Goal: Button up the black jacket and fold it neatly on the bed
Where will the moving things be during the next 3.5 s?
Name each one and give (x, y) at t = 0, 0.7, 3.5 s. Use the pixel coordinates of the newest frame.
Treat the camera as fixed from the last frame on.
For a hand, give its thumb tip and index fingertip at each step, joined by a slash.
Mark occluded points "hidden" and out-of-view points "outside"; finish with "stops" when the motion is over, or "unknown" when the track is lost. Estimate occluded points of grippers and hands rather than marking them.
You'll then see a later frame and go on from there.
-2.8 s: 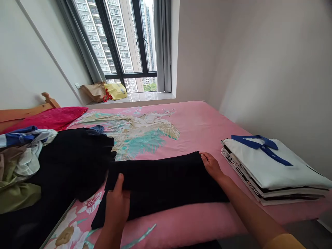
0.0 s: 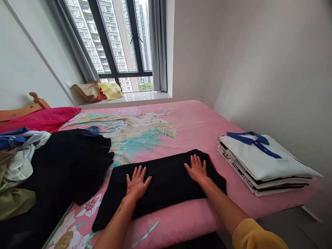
black jacket with red trim: (162, 185) (165, 183) (177, 182)
left hand: (149, 178)/(145, 168) (113, 194)/(110, 186) (142, 183)/(140, 172)
right hand: (184, 163)/(190, 156) (221, 213)/(218, 197) (138, 244)/(131, 242)

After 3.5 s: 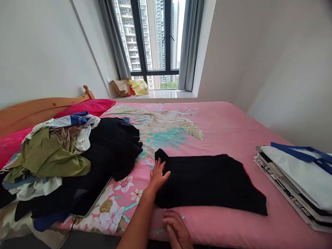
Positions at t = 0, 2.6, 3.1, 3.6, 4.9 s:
black jacket with red trim: (207, 181) (231, 173) (230, 173) (232, 173) (226, 177)
left hand: (170, 173)/(167, 162) (243, 174)/(239, 164) (246, 175)/(241, 165) (246, 175)/(241, 165) (200, 158)/(192, 154)

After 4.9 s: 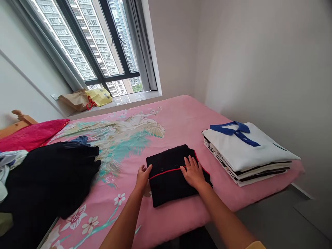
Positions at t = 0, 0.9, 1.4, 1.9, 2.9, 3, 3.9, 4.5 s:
black jacket with red trim: (176, 174) (178, 174) (182, 189) (168, 177) (170, 190) (170, 190) (168, 191) (172, 191)
left hand: (153, 164)/(149, 161) (152, 186)/(161, 177) (177, 223)/(187, 204) (165, 215)/(165, 203) (147, 217)/(147, 224) (145, 204)/(144, 214) (145, 205)/(142, 202) outside
right hand: (182, 167)/(185, 158) (191, 210)/(185, 201) unknown

